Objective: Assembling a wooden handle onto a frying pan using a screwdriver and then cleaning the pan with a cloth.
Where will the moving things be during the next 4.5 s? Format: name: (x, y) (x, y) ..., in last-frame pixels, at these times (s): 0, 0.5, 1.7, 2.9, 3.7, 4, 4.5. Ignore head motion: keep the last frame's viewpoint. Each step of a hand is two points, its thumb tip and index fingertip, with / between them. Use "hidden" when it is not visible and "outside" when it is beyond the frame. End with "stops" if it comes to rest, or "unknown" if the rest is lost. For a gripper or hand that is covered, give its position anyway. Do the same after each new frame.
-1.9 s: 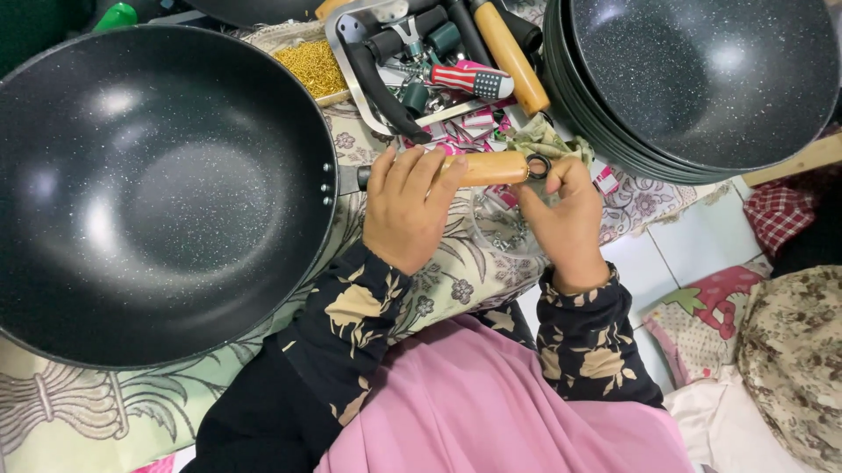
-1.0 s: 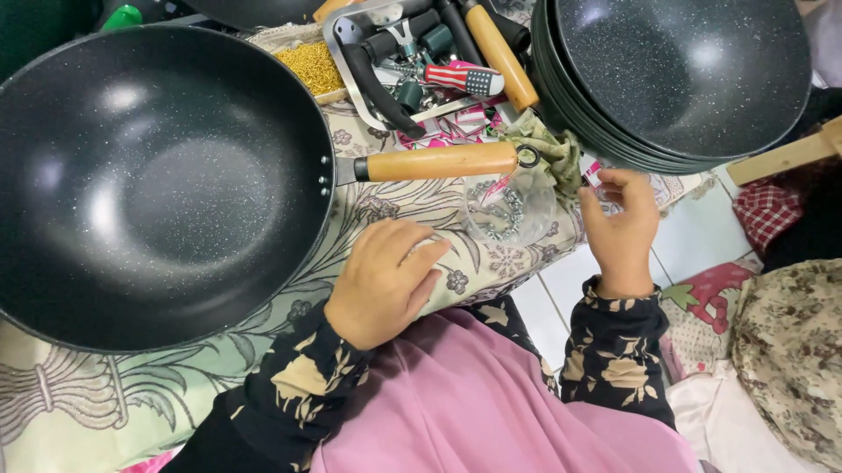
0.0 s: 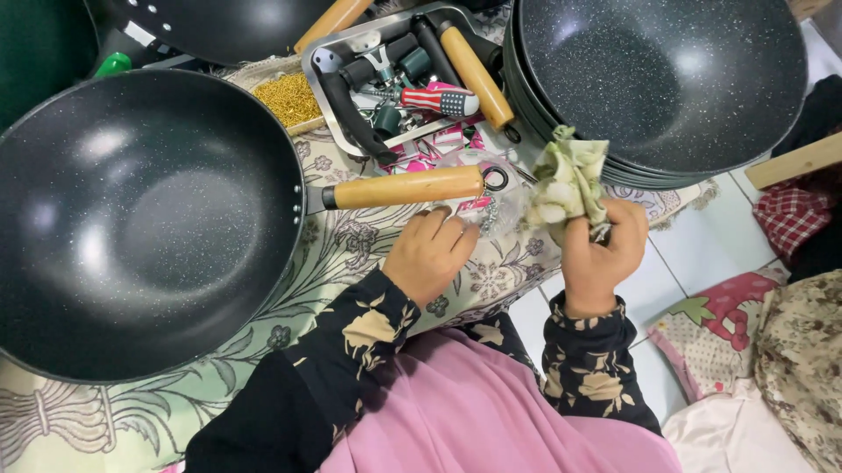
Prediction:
black speckled frying pan with wooden handle: (138, 226) (138, 226) (121, 247) (226, 319) (212, 315) stops
pale green patterned cloth: (568, 184) (551, 224) (54, 424) (69, 301) outside (204, 303) (78, 338)
left hand: (474, 223)/(478, 224) (452, 273)/(463, 253) (183, 374)/(159, 367) (136, 428)/(43, 402) (125, 442)/(55, 392) (135, 442)/(58, 392) (123, 444)/(49, 396)
right hand: (583, 214)/(588, 204) (589, 242)/(600, 232) (229, 334)/(216, 342) (232, 227)/(209, 226) (218, 441)/(213, 413) (326, 299)/(331, 275) (195, 350)/(156, 318)

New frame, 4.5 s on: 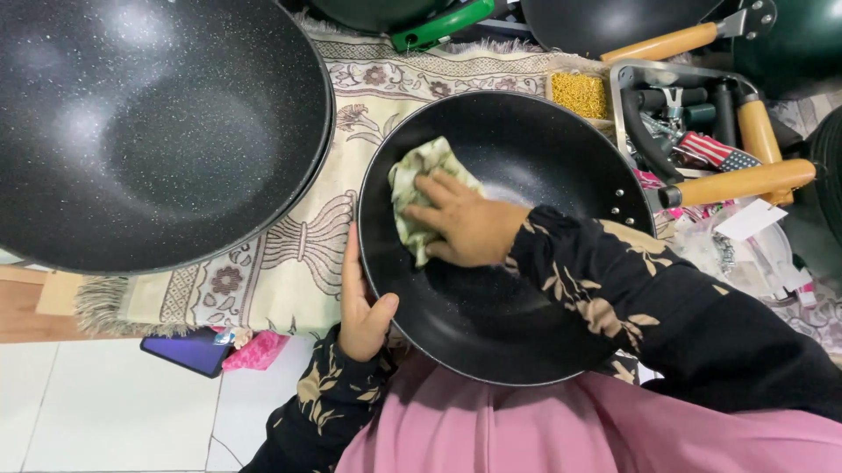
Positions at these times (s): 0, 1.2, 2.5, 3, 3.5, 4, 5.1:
pale green patterned cloth: (428, 194) (452, 287) (512, 305) (513, 148) (440, 279) (508, 207) (488, 112)
right hand: (431, 252)/(410, 209) (485, 343)/(452, 308) (562, 329)/(511, 323) (519, 181)/(497, 164) (488, 321)/(442, 295) (527, 244)/(498, 210) (490, 155)/(471, 124)

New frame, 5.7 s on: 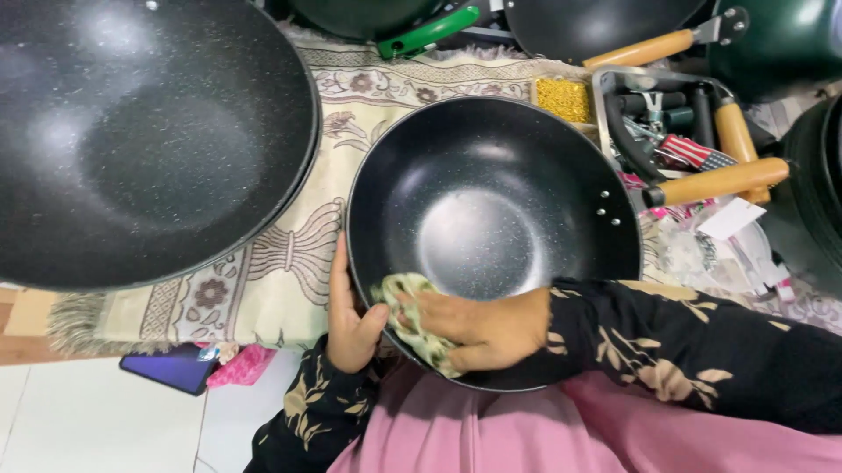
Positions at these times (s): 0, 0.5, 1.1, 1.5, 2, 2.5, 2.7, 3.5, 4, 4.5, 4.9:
pale green patterned cloth: (414, 318) (581, 239) (450, 134) (369, 248) (524, 258) (403, 225) (427, 295) (498, 128) (364, 240) (530, 298) (483, 182)
left hand: (382, 306)/(335, 234) (380, 308)/(338, 236) (387, 317)/(337, 242) (385, 312)/(339, 239) (380, 306)/(332, 237) (463, 373)/(448, 307) (469, 379)/(441, 306) (431, 352)/(449, 313) (432, 351)/(442, 312) (436, 346)/(432, 300) (453, 356)/(427, 296)
right hand: (450, 362)/(410, 327) (580, 283)/(564, 245) (443, 180)/(443, 148) (388, 301)/(356, 239) (538, 301)/(521, 261) (419, 278)/(404, 233) (457, 342)/(420, 299) (482, 178)/(476, 138) (375, 286)/(352, 237) (543, 332)/(517, 306) (484, 224)/(473, 187)

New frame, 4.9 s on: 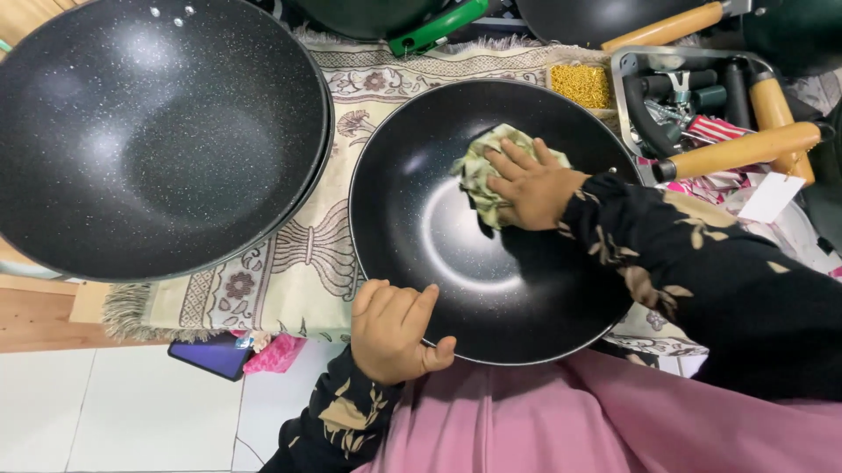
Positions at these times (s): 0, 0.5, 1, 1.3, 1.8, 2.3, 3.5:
black speckled frying pan with wooden handle: (499, 222) (491, 213) (491, 212) (490, 216) (491, 212) (492, 215) (485, 206)
pale green patterned cloth: (500, 173) (454, 294) (577, 145) (475, 104) (383, 254) (552, 230) (567, 107)
left hand: (462, 344)/(439, 287) (453, 323)/(432, 278) (420, 307)/(344, 251) (419, 314)/(351, 249) (420, 313)/(351, 253) (427, 318)/(343, 250) (418, 310)/(352, 248)
right hand: (503, 216)/(491, 180) (481, 330)/(445, 300) (575, 187)/(561, 154) (470, 154)/(463, 119) (408, 294)/(372, 241) (559, 269)/(548, 232) (555, 157)/(545, 122)

